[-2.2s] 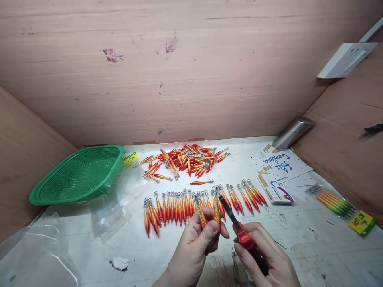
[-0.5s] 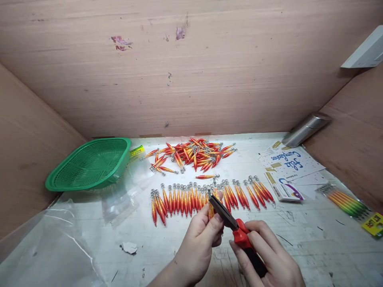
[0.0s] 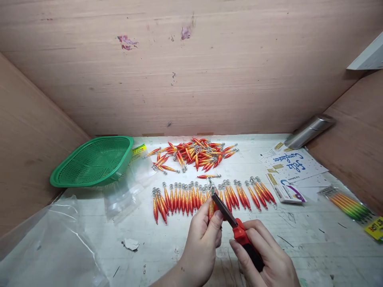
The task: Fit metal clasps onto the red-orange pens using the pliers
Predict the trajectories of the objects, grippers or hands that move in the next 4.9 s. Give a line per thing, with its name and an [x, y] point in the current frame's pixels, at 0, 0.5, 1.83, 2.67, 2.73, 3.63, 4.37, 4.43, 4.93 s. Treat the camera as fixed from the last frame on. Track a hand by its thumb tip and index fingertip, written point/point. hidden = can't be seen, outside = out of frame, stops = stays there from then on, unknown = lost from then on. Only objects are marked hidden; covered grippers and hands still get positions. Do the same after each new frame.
red-handled pliers: [241, 234] hidden hidden [299, 264] [299, 264] [299, 264] [299, 264] [299, 264] [283, 258]
red-orange pen: [211, 208] [202, 232] [182, 250] [182, 250] hidden hidden hidden hidden hidden
red-orange pen: [216, 205] [207, 230] [188, 250] [188, 250] hidden hidden hidden hidden hidden
red-orange pen: [169, 168] [169, 168] [167, 170] [193, 214] [197, 226] [206, 241] [201, 238] [200, 239] [194, 239]
red-orange pen: [207, 176] [207, 176] [204, 177] [226, 202] [228, 210] [225, 234] [217, 243] [218, 247] [212, 243]
left hand: [222, 204]/[224, 203] [212, 231]/[214, 227] [177, 169]/[176, 165] [195, 195]/[199, 201] [200, 203]/[204, 206] [212, 233]/[209, 218] [221, 235]/[217, 231] [219, 233]/[213, 229] [217, 232]/[207, 231]

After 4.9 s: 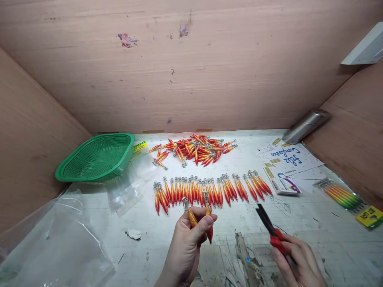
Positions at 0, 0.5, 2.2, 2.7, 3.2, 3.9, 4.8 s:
red-handled pliers: [276, 241] [232, 237] [231, 237] [234, 237] [236, 237] [241, 238] [242, 240]
red-orange pen: [193, 218] [191, 218] [194, 216] [199, 216] [200, 215] [196, 217] [197, 218]
red-orange pen: [209, 222] [207, 217] [213, 219] [217, 218] [218, 218] [214, 218] [214, 219]
left hand: [214, 215]/[206, 217] [210, 212]/[205, 217] [217, 211]/[213, 214] [222, 209]/[219, 215] [223, 209]/[220, 215] [219, 210]/[219, 210] [219, 211]/[218, 209]
right hand: [269, 251]/[262, 243] [233, 242]/[228, 248] [234, 243]/[226, 256] unknown

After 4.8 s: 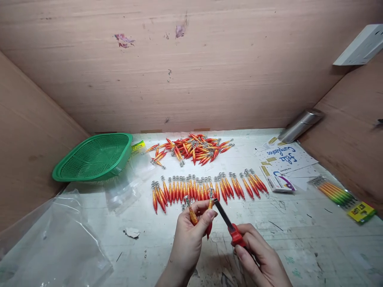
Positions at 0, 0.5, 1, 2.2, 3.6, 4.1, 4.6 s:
red-handled pliers: [236, 236] [238, 237] hidden [280, 233] [234, 250] [296, 227] [295, 219]
red-orange pen: [193, 216] [194, 218] [203, 216] [186, 224] [209, 228] [173, 225] [174, 230]
red-orange pen: [210, 216] [212, 218] [220, 219] [208, 229] [208, 229] [208, 229] [197, 219]
left hand: [215, 208]/[215, 207] [216, 210]/[217, 209] [224, 211]/[220, 216] [192, 224]/[195, 218] [215, 231]/[209, 221] [178, 225]/[171, 224] [206, 236]/[209, 236]

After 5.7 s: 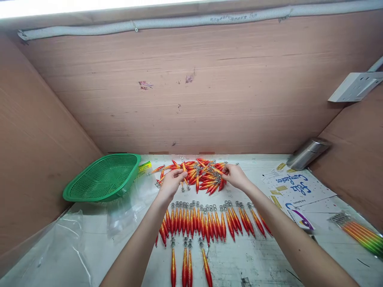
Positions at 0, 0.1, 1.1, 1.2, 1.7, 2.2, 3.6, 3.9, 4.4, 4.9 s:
red-orange pen: [184, 170] [186, 174] [197, 204] [196, 196] [197, 202] [198, 212] [198, 239] [194, 237] [194, 232] [194, 238]
red-orange pen: [219, 172] [220, 173] [228, 173] [229, 173] [233, 170] [233, 215] [223, 239] [228, 254] [218, 274] [218, 274]
red-orange pen: hidden hidden hidden hidden [212, 173] [211, 208] [212, 236] [207, 231] [206, 237] [208, 237]
left hand: [186, 170]/[186, 171] [189, 175]/[189, 176] [199, 202]/[201, 200] [200, 195]/[203, 196] [222, 170]/[221, 169] [217, 211]/[213, 207] [212, 243]/[210, 237] [210, 239]/[203, 233] [207, 230]/[209, 225] [212, 240]/[204, 234]

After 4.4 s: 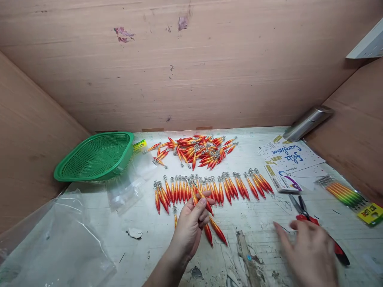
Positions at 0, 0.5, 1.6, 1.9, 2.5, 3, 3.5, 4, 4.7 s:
red-handled pliers: [307, 219] hidden [226, 223] [225, 224] [223, 223] [221, 225] [280, 230] [372, 236] [372, 236]
red-orange pen: [195, 200] [196, 205] [198, 208] [197, 210] [196, 211] [197, 210] [200, 210] [228, 228] [225, 221]
red-orange pen: [206, 203] [208, 201] [206, 199] [203, 200] [200, 200] [197, 200] [209, 206] [253, 234] [240, 225]
left hand: [208, 197]/[209, 194] [213, 205]/[205, 201] [215, 208]/[208, 205] [214, 210]/[209, 206] [216, 211]/[210, 205] [216, 211]/[210, 206] [221, 212]/[212, 209] [247, 230]/[238, 228] [247, 269]/[238, 233]

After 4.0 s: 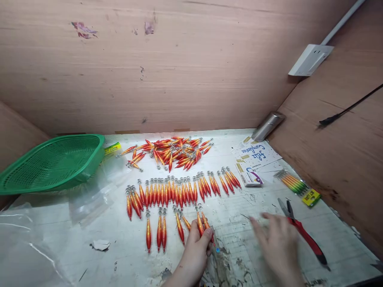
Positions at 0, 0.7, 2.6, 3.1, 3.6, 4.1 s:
red-orange pen: [200, 225] [199, 219] [190, 218] stops
red-orange pen: [207, 226] [200, 219] [193, 218] stops
red-orange pen: hidden hidden [172, 166] [174, 171] [179, 175] [179, 179]
red-orange pen: hidden hidden [202, 148] [202, 147] [188, 178] [188, 180]
left hand: [213, 224]/[209, 224] [212, 260]/[208, 229] [177, 166]/[177, 169] [180, 170]/[176, 172] [183, 176]/[183, 178] [189, 183]/[176, 184]
right hand: [251, 219]/[254, 222] [206, 230]/[204, 229] [200, 146]/[202, 145] [199, 150]/[200, 151] [187, 185]/[189, 184] [182, 191]/[191, 189]

